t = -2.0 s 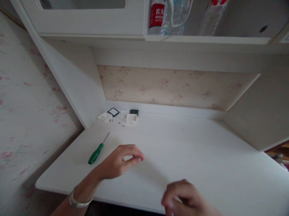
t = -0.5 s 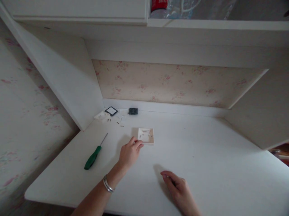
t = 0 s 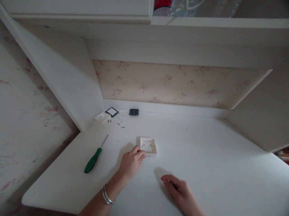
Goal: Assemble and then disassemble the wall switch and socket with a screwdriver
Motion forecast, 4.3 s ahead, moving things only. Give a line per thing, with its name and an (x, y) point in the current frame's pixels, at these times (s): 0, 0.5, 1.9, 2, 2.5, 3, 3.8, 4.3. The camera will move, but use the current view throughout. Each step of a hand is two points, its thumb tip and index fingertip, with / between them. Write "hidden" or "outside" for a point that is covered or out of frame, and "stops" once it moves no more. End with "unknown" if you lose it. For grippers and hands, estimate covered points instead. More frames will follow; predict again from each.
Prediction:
white square mounting box: (148, 146) (147, 146) (144, 144) (146, 144) (148, 148) (149, 150) (149, 151) (150, 153)
dark square socket module: (134, 112) (134, 112) (142, 114) (149, 117) (161, 141) (154, 145) (150, 147) (150, 148)
left hand: (145, 155)/(144, 155) (145, 154)/(142, 147) (144, 158)/(140, 138) (143, 159)/(140, 137) (144, 158)/(140, 138) (144, 158)/(140, 138) stops
right hand: (165, 180)/(161, 181) (154, 130)/(154, 131) (147, 117)/(148, 114) (154, 122)/(156, 118) (170, 147)/(170, 142) (163, 149)/(162, 143) (159, 150)/(156, 145) (158, 151)/(156, 147)

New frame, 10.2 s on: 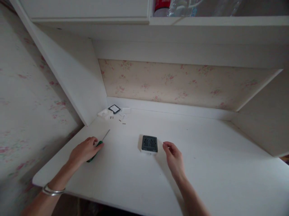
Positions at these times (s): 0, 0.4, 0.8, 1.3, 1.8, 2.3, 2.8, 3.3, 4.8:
green-handled screwdriver: (98, 146) (115, 141) (165, 142) (178, 140) (174, 142) (173, 141) (172, 141) (172, 141) (169, 141)
long metal screw: (124, 124) (124, 124) (124, 124) (124, 124) (124, 124) (132, 127) (143, 137) (145, 138) hidden
left hand: (103, 143)/(98, 143) (117, 142)/(116, 145) (168, 145)/(166, 145) (145, 132)/(146, 132) (123, 124)/(123, 123) (130, 127)/(131, 127) (142, 137)/(143, 137) (144, 140)/(145, 137) (144, 141)/(147, 135)
right hand: (165, 144)/(163, 144) (159, 149)/(157, 147) (168, 147)/(160, 146) (179, 140)/(174, 140) (175, 139)/(171, 142) (173, 139)/(169, 142) (173, 139)/(169, 143) (173, 139)/(169, 143) (169, 139)/(166, 145)

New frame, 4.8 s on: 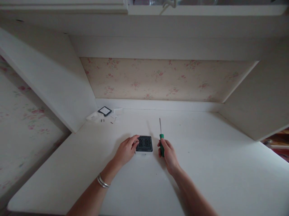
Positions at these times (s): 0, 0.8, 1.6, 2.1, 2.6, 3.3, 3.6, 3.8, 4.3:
green-handled screwdriver: (162, 140) (154, 142) (153, 141) (154, 142) (151, 135) (148, 123) (142, 127) stops
left hand: (137, 143)/(140, 137) (136, 143)/(141, 138) (137, 142)/(138, 138) (136, 141)/(137, 136) (139, 154)/(138, 136) (141, 155)/(139, 136) stops
right hand: (162, 138)/(159, 144) (151, 147)/(151, 143) stops

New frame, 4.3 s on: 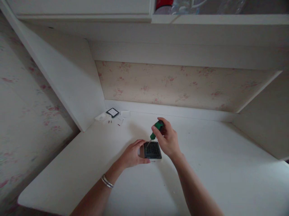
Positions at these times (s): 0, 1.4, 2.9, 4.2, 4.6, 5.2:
green-handled screwdriver: (154, 134) (155, 134) (144, 135) (147, 135) stops
right hand: (154, 128)/(157, 120) (155, 128)/(158, 120) (139, 130)/(143, 125) (139, 131)/(144, 127) (140, 132)/(145, 126) (144, 137)/(145, 130)

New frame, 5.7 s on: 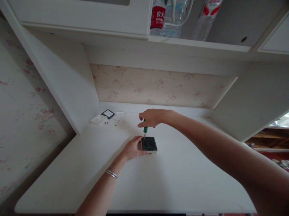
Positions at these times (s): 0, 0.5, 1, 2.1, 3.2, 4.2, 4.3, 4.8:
right hand: (141, 127)/(143, 123) (144, 128)/(145, 124) (145, 129)/(142, 124) (144, 129)/(142, 123) (146, 132)/(143, 123) (144, 130)/(148, 125) (147, 132)/(145, 126) (138, 127)/(144, 122)

